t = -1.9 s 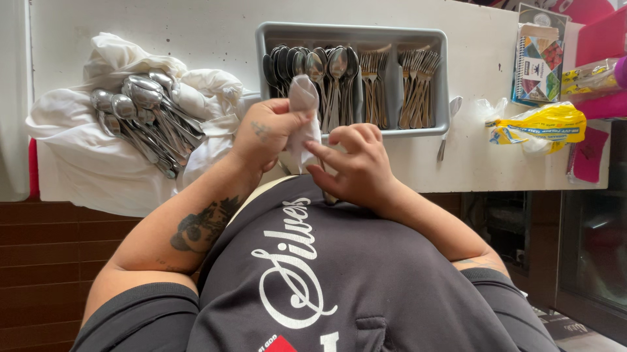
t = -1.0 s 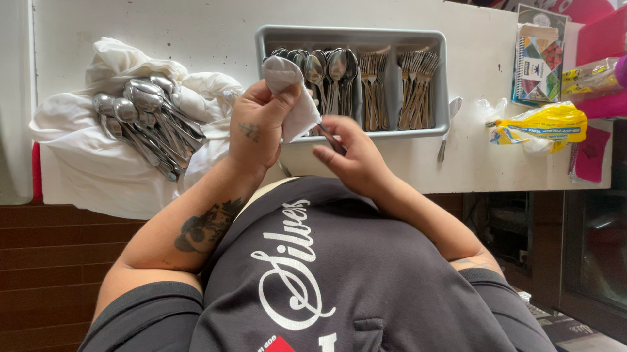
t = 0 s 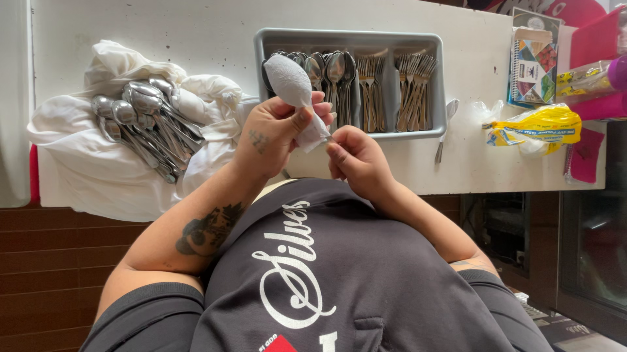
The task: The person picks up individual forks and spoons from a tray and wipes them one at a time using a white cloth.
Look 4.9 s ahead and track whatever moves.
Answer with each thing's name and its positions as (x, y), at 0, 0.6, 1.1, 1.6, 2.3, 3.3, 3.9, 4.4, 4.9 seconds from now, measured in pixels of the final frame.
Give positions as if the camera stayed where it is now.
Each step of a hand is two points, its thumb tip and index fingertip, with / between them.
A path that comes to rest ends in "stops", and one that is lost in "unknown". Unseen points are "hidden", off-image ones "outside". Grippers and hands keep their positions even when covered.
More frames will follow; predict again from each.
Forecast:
metal spoon: (313, 119) (317, 119) (320, 117) (327, 113) (349, 117) (364, 117) (386, 117) (457, 138) (453, 129)
white paper napkin: (296, 93) (289, 90) (287, 82) (298, 80) (329, 81) (348, 85) (371, 96) (463, 121) (456, 113)
left hand: (304, 106)/(317, 96) (306, 107)/(315, 105) (311, 102)/(319, 102) (325, 105)/(332, 107) (347, 108)/(354, 108) (365, 112)/(370, 115) (396, 124)/(398, 126) (311, 113)/(308, 81) (301, 117)/(300, 91)
right hand: (334, 145)/(333, 152) (341, 139)/(334, 165) (341, 145)/(332, 152) (351, 146)/(345, 150) (367, 145)/(353, 155) (372, 155)/(370, 156) (396, 144)/(403, 141) (447, 157)/(454, 156) (441, 148)/(451, 149)

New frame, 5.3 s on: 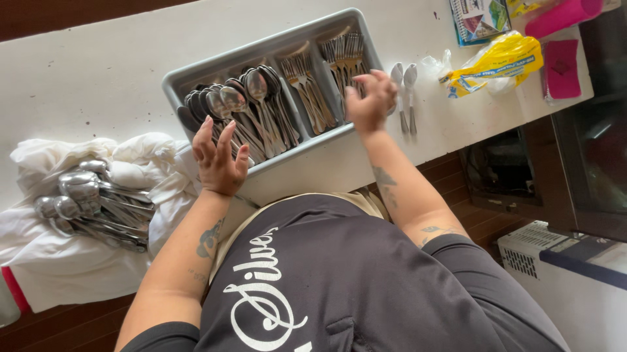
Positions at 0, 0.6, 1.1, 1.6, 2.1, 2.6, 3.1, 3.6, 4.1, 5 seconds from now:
metal fork and spoon pair: hidden (309, 78) (316, 89) (322, 81) (286, 121) (235, 154) (242, 154) (241, 158) (243, 157) (236, 197)
white paper napkin: hidden hidden hidden hidden hidden (185, 165) (189, 162) (187, 160) (183, 161) (173, 174)
left hand: (245, 145)/(232, 124) (247, 145)/(234, 124) (247, 145)/(235, 125) (246, 147)/(234, 126) (182, 152)/(168, 139) (190, 178)/(187, 170) (195, 166)/(191, 164) (178, 163)/(171, 165) (163, 158)/(163, 158) (160, 165)/(155, 154)
right hand: (349, 91)/(356, 82) (310, 92)/(314, 92) (316, 108)/(318, 103) (322, 101)/(326, 82) (289, 136)/(278, 116) (240, 171)/(232, 157) (243, 179)/(240, 158) (241, 181)/(238, 159) (244, 179)/(243, 165) (242, 203)/(242, 195)

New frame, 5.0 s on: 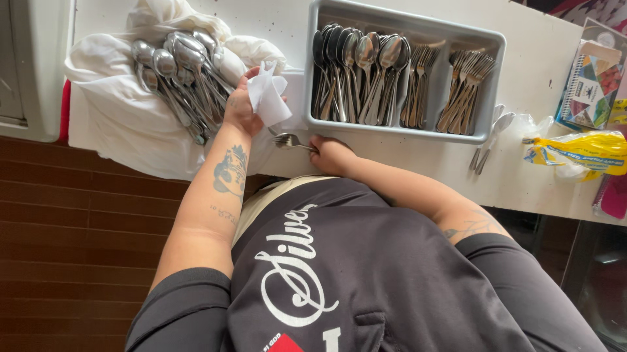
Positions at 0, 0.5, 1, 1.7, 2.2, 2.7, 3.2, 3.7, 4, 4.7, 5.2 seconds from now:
metal fork and spoon pair: (308, 147) (309, 143) (312, 139) (316, 141) (344, 136) (382, 115) (387, 114) (386, 113) (387, 113) (379, 115) (375, 116)
white paper napkin: (267, 96) (267, 94) (275, 95) (281, 102) (278, 95) (339, 119) (333, 113) (324, 111) (345, 116) (343, 120) (344, 138)
metal fork: (280, 137) (301, 124) (306, 134) (311, 138) (325, 153) (325, 153) (325, 153) (325, 153) (325, 153) hidden hidden
left hand: (263, 81)/(260, 68) (267, 90)/(262, 72) (273, 90)/(267, 72) (275, 100)/(277, 84) (281, 112)/(263, 65) (325, 138)/(288, 68) (304, 111)/(287, 65) (280, 104)/(291, 95) (275, 97)/(284, 86) (332, 148)/(326, 89) (327, 144)/(314, 80)
right hand: (311, 155)/(312, 148) (318, 151)/(313, 125) (314, 149)/(309, 134) (323, 155)/(315, 145) (339, 156)/(341, 152) (352, 124)/(357, 116) (358, 121)/(354, 118) (363, 118)/(354, 118) (371, 113)/(363, 113) (355, 132)/(356, 104) (359, 127)/(351, 126)

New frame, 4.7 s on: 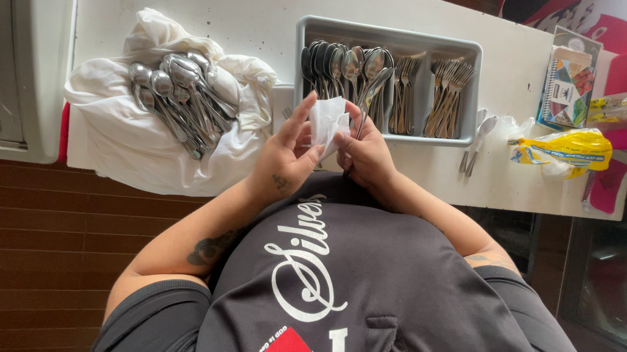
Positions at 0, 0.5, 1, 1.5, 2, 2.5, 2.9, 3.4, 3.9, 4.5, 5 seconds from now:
metal fork and spoon pair: (363, 117) (360, 119) (359, 119) (362, 124) (360, 124) (373, 128) (385, 127) (379, 130) (379, 130) (366, 130) (372, 132)
white paper napkin: (329, 123) (331, 140) (330, 141) (329, 136) (330, 130) (344, 127) (361, 123) (351, 134) (351, 134) (336, 128) (337, 133)
left hand: (319, 149)/(311, 94) (315, 145)/(299, 87) (314, 147)/(300, 89) (309, 144)/(295, 85) (318, 139)/(304, 83) (345, 150)/(340, 91) (348, 148)/(339, 84) (330, 137)/(324, 85) (332, 140)/(324, 85) (324, 131)/(319, 89) (330, 136)/(344, 125)
right hand: (342, 134)/(342, 108) (345, 130)/(338, 129) (344, 132)/(336, 131) (340, 134)/(336, 133) (340, 134)/(338, 133) (359, 130)/(352, 132) (361, 131)/(362, 123) (357, 138)/(358, 132) (356, 139)/(357, 132) (343, 141)/(344, 130) (346, 140)/(345, 134)

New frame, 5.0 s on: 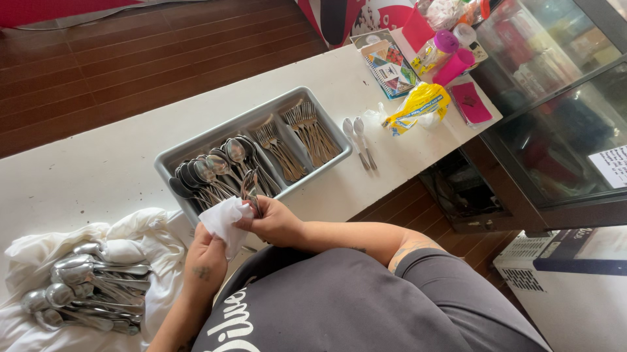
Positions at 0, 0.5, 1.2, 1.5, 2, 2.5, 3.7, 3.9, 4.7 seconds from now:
white paper napkin: (226, 221) (211, 224) (223, 220) (231, 229) (225, 222) (224, 221) (224, 219) (223, 217) (224, 213)
left hand: (220, 228)/(229, 212) (171, 223)/(177, 233) (201, 218)/(216, 209) (203, 214)/(220, 203) (210, 232)/(220, 203) (212, 229)/(218, 212) (207, 223)/(220, 204) (219, 238)/(223, 203) (225, 224)/(230, 207)
right hand: (238, 221)/(237, 216) (244, 206)/(242, 208) (244, 210)/(244, 210) (249, 212)/(240, 211) (249, 208)/(246, 204) (248, 209)/(243, 204) (240, 220)/(240, 204) stops

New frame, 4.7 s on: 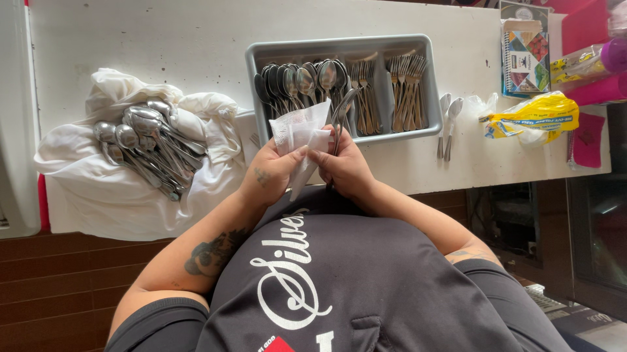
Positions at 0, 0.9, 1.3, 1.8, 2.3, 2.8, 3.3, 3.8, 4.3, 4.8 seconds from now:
metal fork and spoon pair: (338, 130) (348, 123) (345, 127) (285, 130) (296, 130) (290, 169) (290, 162) (300, 170) (292, 161) (284, 158)
white paper napkin: (302, 139) (299, 146) (241, 134) (269, 178) (260, 174) (262, 180) (262, 171) (155, 159) (175, 148) (124, 153)
left hand: (300, 150)/(310, 135) (282, 142)/(292, 122) (213, 139)/(223, 124) (257, 204)/(272, 177) (256, 171)/(260, 144) (248, 171)/(251, 137) (246, 174)/(257, 153) (140, 171)/(106, 143) (168, 146)/(164, 127) (124, 151)/(115, 139)
right hand: (315, 152)/(321, 137) (332, 143)/(338, 137) (327, 141)/(333, 135) (275, 155)/(280, 146) (281, 152)/(287, 144) (293, 173)/(295, 169) (287, 167)/(283, 159) (300, 177)/(308, 173) (297, 167)/(284, 162) (289, 168)/(276, 160)

